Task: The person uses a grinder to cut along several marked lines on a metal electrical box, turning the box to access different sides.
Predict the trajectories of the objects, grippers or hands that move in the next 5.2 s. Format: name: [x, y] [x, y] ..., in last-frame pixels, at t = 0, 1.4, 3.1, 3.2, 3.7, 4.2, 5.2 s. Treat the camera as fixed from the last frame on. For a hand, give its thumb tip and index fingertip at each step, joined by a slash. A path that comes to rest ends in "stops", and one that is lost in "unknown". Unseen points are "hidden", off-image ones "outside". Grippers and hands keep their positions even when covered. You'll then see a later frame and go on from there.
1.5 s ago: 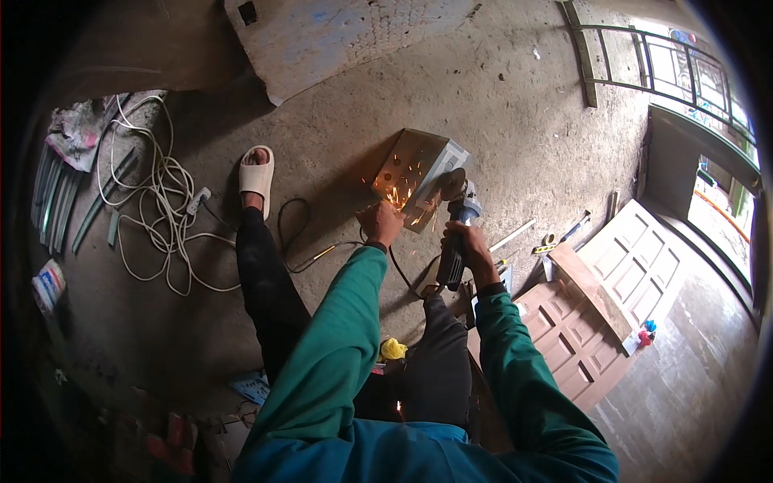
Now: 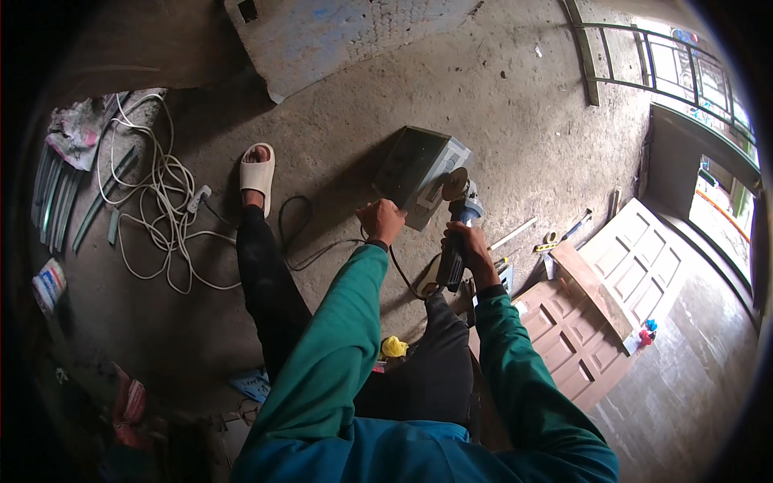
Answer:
gray metal electrical box: [420, 174] [403, 170] [406, 173] [398, 169] [405, 170] [405, 169] [413, 172]
blue corded angle grinder: [459, 223] [448, 214] [448, 218] [443, 215] [452, 213] [454, 212] [456, 219]

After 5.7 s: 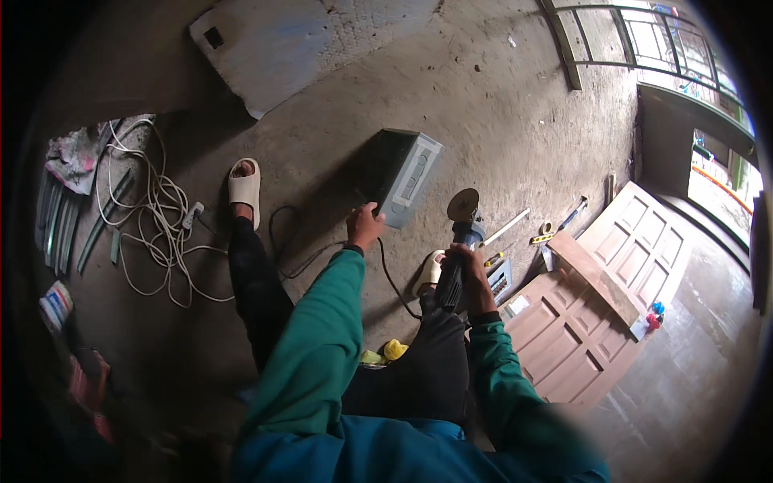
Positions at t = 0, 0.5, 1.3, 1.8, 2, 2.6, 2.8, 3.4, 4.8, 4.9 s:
gray metal electrical box: [402, 176] [389, 176] [384, 169] [393, 165] [389, 165] [379, 159] [380, 158] [388, 164] stops
blue corded angle grinder: [461, 245] [445, 281] [439, 276] [437, 276] [436, 276] [429, 273] [428, 271] [426, 269] [431, 270] [433, 275]
left hand: [383, 214]/[375, 205] [365, 215]/[358, 206] [388, 223]/[358, 199] [361, 202]/[355, 169] [349, 184]/[357, 149] [332, 171]/[354, 133] [333, 168]/[353, 131] [355, 191]/[356, 166] [355, 274]/[361, 256] [364, 277]/[374, 254]
right hand: [457, 245]/[452, 248] [439, 279]/[437, 279] [434, 276]/[431, 275] [430, 278]/[428, 277] [429, 278]/[427, 277] [420, 278]/[421, 276] [420, 277]/[421, 274] [418, 273]/[419, 272] [426, 271]/[427, 273] [427, 275]/[427, 277]

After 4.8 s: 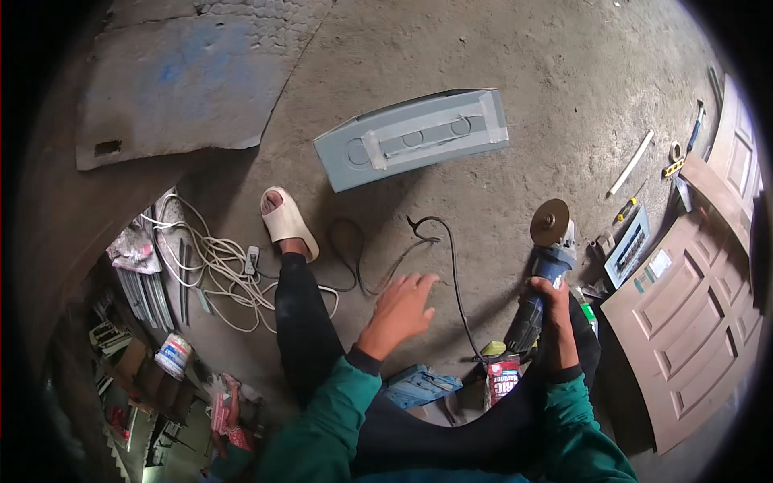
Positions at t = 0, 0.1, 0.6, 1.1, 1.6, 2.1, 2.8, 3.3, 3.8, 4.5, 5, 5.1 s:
blue corded angle grinder: [542, 275] [546, 280] [527, 287] [528, 288] [528, 287] [529, 287] [523, 284] [534, 271] [539, 262] stops
left hand: [427, 308]/[432, 281] [438, 313]/[449, 276] [437, 326]/[466, 301] [435, 333]/[458, 317] [432, 336]/[452, 320] [439, 334]/[456, 318] [445, 327]/[461, 304] [438, 239]/[398, 172] [443, 223]/[396, 157] [446, 229]/[405, 155] stops
right hand: [534, 280]/[536, 278] [536, 285]/[539, 283] [517, 293]/[521, 290] [519, 294]/[523, 291] [520, 294]/[521, 293] [518, 294]/[520, 293] [515, 292]/[515, 291] [523, 280]/[522, 277] [531, 270]/[529, 269] stops

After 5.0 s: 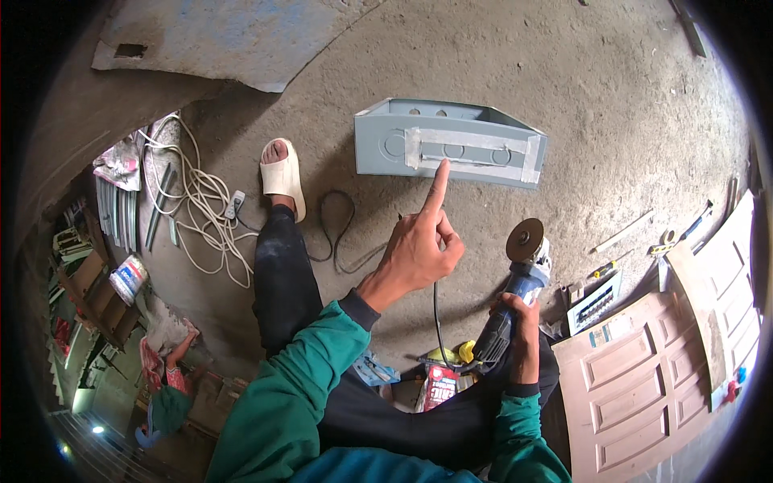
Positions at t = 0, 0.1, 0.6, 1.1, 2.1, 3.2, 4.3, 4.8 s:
blue corded angle grinder: [517, 291] [517, 290] [518, 291] [518, 290] [519, 291] [521, 301] [540, 289] [551, 294]
left hand: [450, 242]/[437, 162] [450, 242]/[439, 162] [453, 240]/[446, 162] [455, 244]/[448, 163] [460, 248]/[459, 165] [479, 359]/[475, 328] [508, 377]/[500, 342] [511, 381]/[475, 346]
right hand: [508, 298]/[505, 294] [508, 297]/[505, 294] [508, 296]/[506, 294] [508, 297]/[507, 294] [510, 298]/[511, 291] [504, 307]/[514, 303] [509, 310]/[530, 295] [527, 300]/[534, 293]

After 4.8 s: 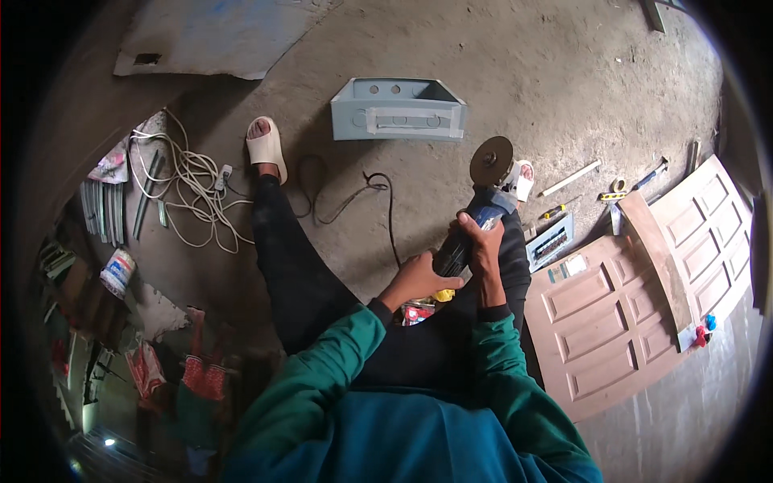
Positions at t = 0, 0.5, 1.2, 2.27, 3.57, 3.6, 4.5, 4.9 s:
blue corded angle grinder: [481, 214] [465, 203] [481, 198] [489, 219] [473, 221] [476, 221] [473, 182] [475, 180]
left hand: [461, 283]/[432, 262] [456, 275]/[438, 259] [439, 279]/[447, 264] [452, 268]/[459, 254] [436, 294]/[436, 255] [434, 286]/[435, 247] [357, 105]/[341, 104] [358, 107]/[343, 107]
right hand: [462, 218]/[469, 214] [447, 215]/[456, 208] [464, 200]/[469, 199] [486, 208]/[478, 209] [458, 227]/[464, 223] [461, 226]/[467, 221] [460, 193]/[471, 186] [460, 190]/[472, 185]

